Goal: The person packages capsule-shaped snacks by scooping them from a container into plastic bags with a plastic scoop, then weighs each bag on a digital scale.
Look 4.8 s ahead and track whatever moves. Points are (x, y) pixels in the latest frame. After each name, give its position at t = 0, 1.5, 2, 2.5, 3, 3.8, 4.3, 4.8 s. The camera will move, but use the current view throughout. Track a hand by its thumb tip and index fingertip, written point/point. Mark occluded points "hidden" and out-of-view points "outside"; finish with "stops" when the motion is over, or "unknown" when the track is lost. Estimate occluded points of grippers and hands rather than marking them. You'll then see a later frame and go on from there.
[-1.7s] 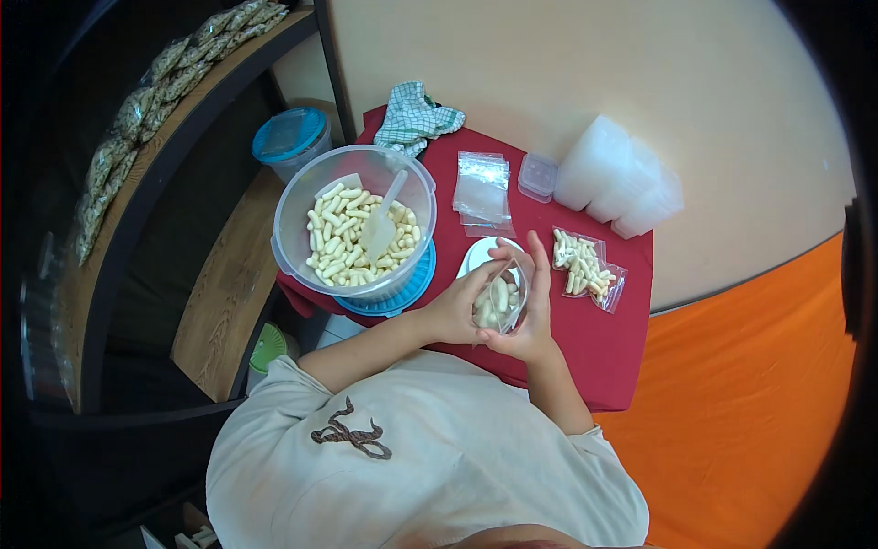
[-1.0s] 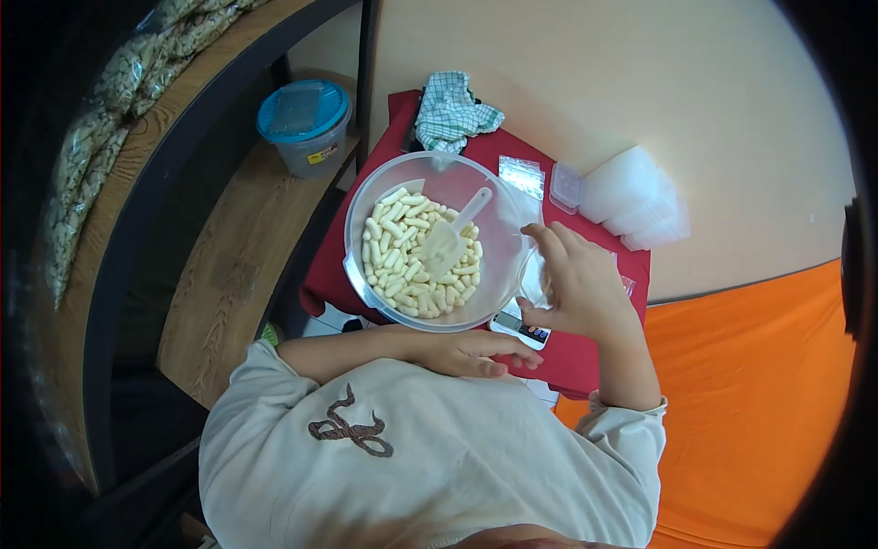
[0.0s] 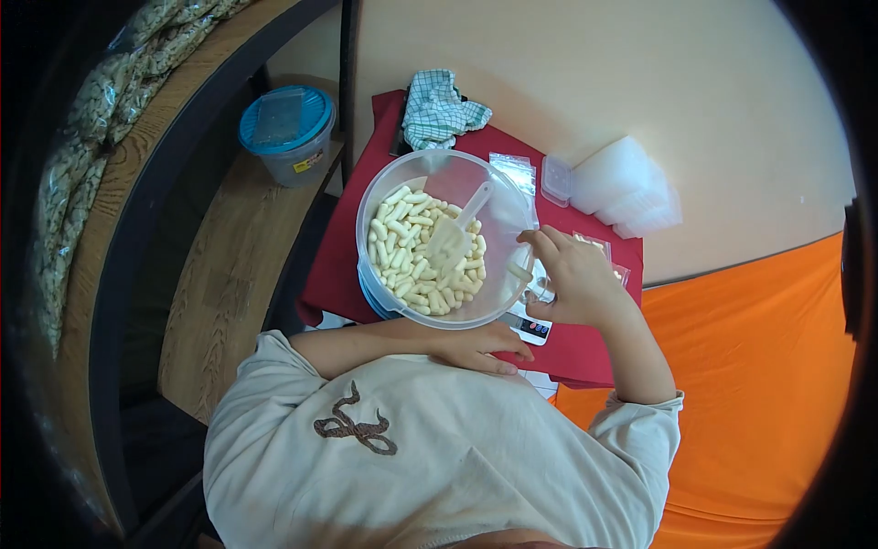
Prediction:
clear zip bag of snacks: (528, 274) (567, 270) (312, 256) (319, 250) (344, 249) (389, 208) (288, 204) (474, 315)
translucent plastic scoop: (453, 236) (453, 236) (453, 236) (448, 248) (429, 267) (472, 190) (472, 260) hidden
left hand: (514, 375)/(526, 360) (583, 413)/(583, 324) (463, 326)/(272, 169) (338, 266)/(330, 175) (369, 276)/(379, 192) (427, 244)/(435, 154) (249, 185)/(320, 94) (564, 391)/(580, 252)
right hand: (537, 298)/(526, 241) (655, 306)/(659, 274) (477, 250)/(459, 197) (470, 253)/(473, 236) (452, 272)/(449, 258) (543, 208)/(534, 176) (495, 270)/(495, 257) (560, 364)/(563, 315)

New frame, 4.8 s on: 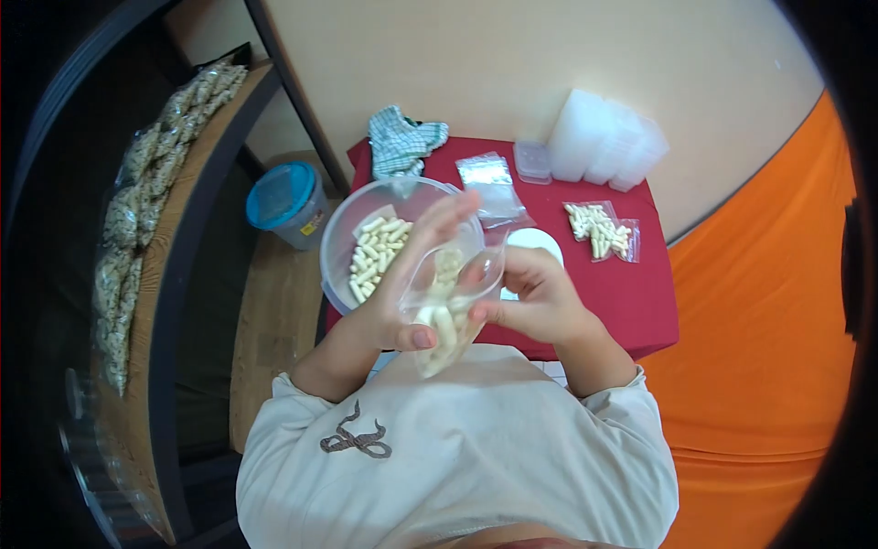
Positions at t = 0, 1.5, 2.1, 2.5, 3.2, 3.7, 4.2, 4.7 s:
clear zip bag of snacks: (447, 307) (536, 254) (555, 274) (574, 297) (601, 299) (599, 304) (605, 300) (606, 289)
left hand: (430, 339)/(466, 212) (401, 259)/(387, 222) (565, 307)/(560, 249) (584, 267)/(579, 262) (602, 264)/(599, 262) (602, 270)/(598, 268) (594, 265)/(601, 271) (597, 258)/(597, 262)
right hand: (474, 323)/(459, 274) (589, 254)/(584, 247) (600, 248)/(596, 239) (619, 277)/(622, 253) (633, 274)/(650, 246) (627, 279)/(642, 246) (626, 278)/(642, 240) (617, 269)/(641, 222)

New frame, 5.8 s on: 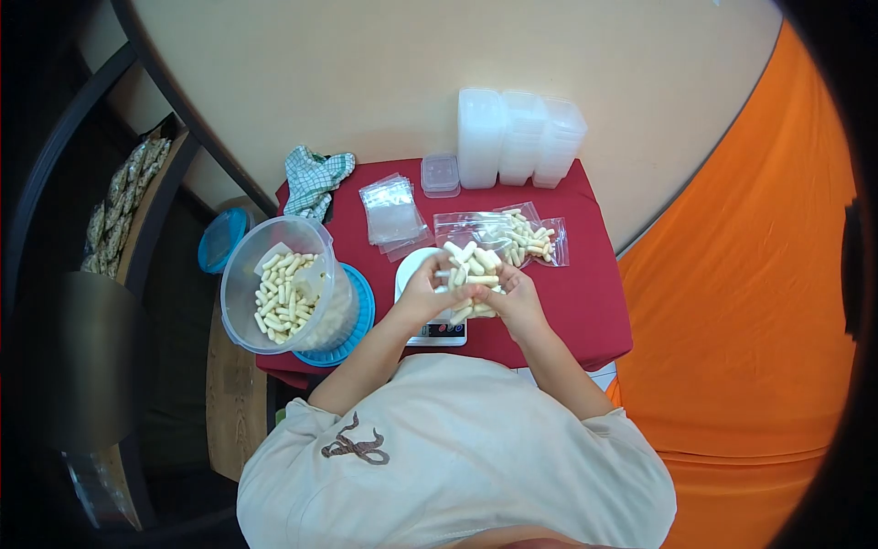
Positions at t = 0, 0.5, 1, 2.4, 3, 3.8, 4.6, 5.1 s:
clear zip bag of snacks: (469, 269) (493, 259) (503, 218) stops
clear zip bag of snacks: hidden hidden hidden (261, 315) (296, 286) (261, 306) (263, 303) (238, 322)
left hand: (469, 284)/(456, 258) (466, 294)/(443, 260) (381, 354)/(379, 304) (236, 301)/(267, 248) (275, 312)/(212, 236) (297, 327)/(240, 253) (285, 329)/(239, 257) (263, 344)/(223, 280)
right hand: (470, 288)/(474, 265) (497, 265)/(516, 246) (494, 233)/(525, 206) (273, 364)/(262, 347) (331, 292)/(328, 280) (276, 324)/(272, 296) (272, 324)/(273, 298) (237, 349)/(232, 299)

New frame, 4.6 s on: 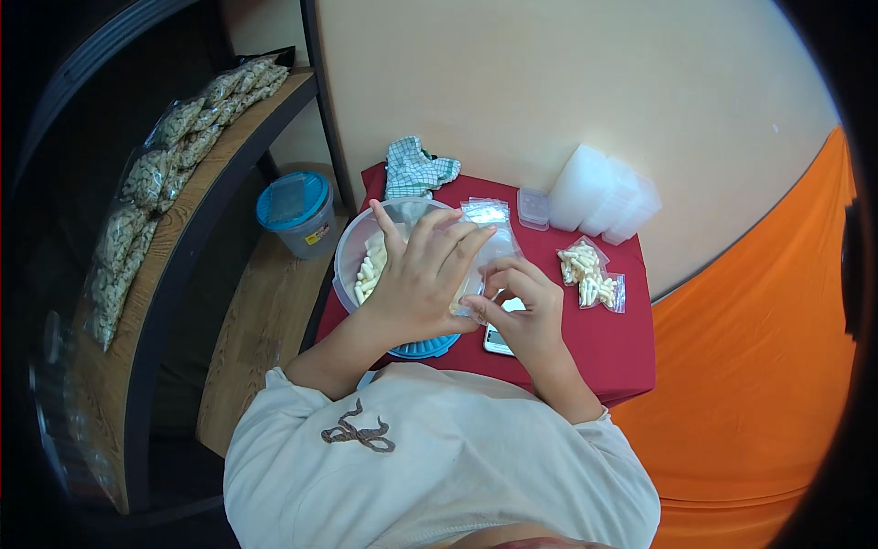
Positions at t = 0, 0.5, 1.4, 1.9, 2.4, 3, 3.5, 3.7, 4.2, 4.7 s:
clear zip bag of snacks: (475, 279) (444, 290) (329, 234) (339, 236) (340, 227) (331, 214) (366, 211) (295, 229) (309, 245) (299, 238)
translucent plastic scoop: hidden hidden (412, 245) (412, 279) (408, 263) (421, 222) (432, 178) (427, 200) (417, 242) (411, 272)
left hand: (481, 309)/(492, 228) (453, 320)/(459, 243) (354, 245)/(319, 203) (358, 247)/(331, 202) (359, 242)/(332, 193) (410, 260)/(413, 192) (394, 228)/(380, 168) (371, 219)/(338, 170) (380, 237)/(354, 191) (370, 231)/(341, 180)
right hand: (468, 301)/(485, 277) (432, 319)/(445, 265) (431, 248)/(433, 245) (408, 284)/(424, 285) (414, 257)/(431, 270) (436, 203)/(456, 210) (446, 158)/(471, 157) (459, 243)/(463, 242) (425, 286)/(438, 288) (419, 264)/(432, 275)

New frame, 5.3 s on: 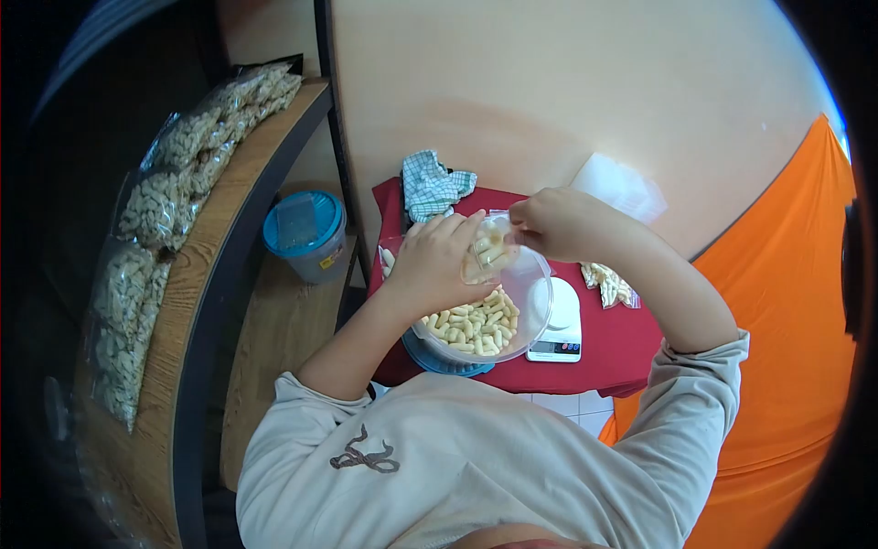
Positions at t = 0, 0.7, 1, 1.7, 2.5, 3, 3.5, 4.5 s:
clear zip bag of snacks: (397, 258) (390, 242) (478, 271) (553, 278) (543, 262) (556, 273) (623, 289) (583, 293)
translucent plastic scoop: (491, 247) (499, 306) hidden hidden (493, 295) stops
left hand: (492, 283)/(481, 214) (336, 207)/(401, 157) (451, 242)/(500, 191) (524, 315)/(529, 287) (429, 292)/(430, 261) (448, 295)/(452, 268) (606, 392)/(598, 332) (562, 306)/(541, 294)
right hand: (513, 238)/(529, 232) (526, 312)/(534, 296) (484, 303)/(477, 251) (558, 287)/(525, 218) (555, 267)/(531, 238) (562, 284)/(540, 245) (643, 272)/(629, 253) (598, 278)/(594, 271)

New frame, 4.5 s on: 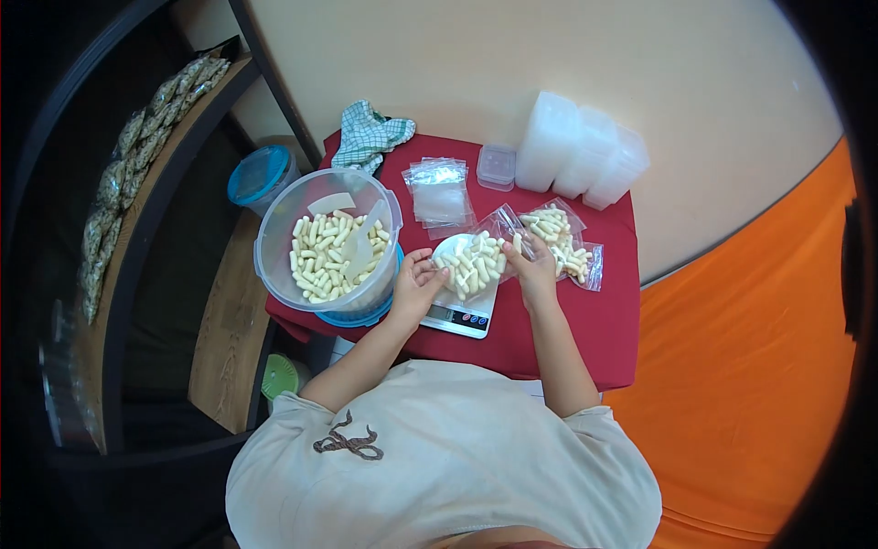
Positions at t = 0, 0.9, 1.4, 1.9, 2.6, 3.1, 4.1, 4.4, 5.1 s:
clear zip bag of snacks: (480, 258) (471, 260) (472, 252) (458, 266) (471, 270) (474, 270) (458, 298) (352, 356) (198, 241)
translucent plastic scoop: (362, 244) (362, 244) (362, 244) (362, 244) (362, 244) (362, 244) (362, 244) (362, 244) (350, 259)
left hand: (448, 270)/(433, 252) (435, 274)/(411, 244) (446, 284)/(413, 237) (482, 283)/(445, 224) (456, 279)/(429, 227) (440, 275)/(416, 231) (490, 331)/(463, 241) (371, 422)/(373, 292) (208, 247)/(175, 197)
right hand: (506, 242)/(510, 233) (528, 271)/(526, 264) (510, 248)/(517, 236) (475, 280)/(480, 264) (503, 247)/(508, 235) (529, 261)/(525, 252) (471, 329)/(475, 309) (424, 303)/(427, 262) (356, 260)/(365, 250)

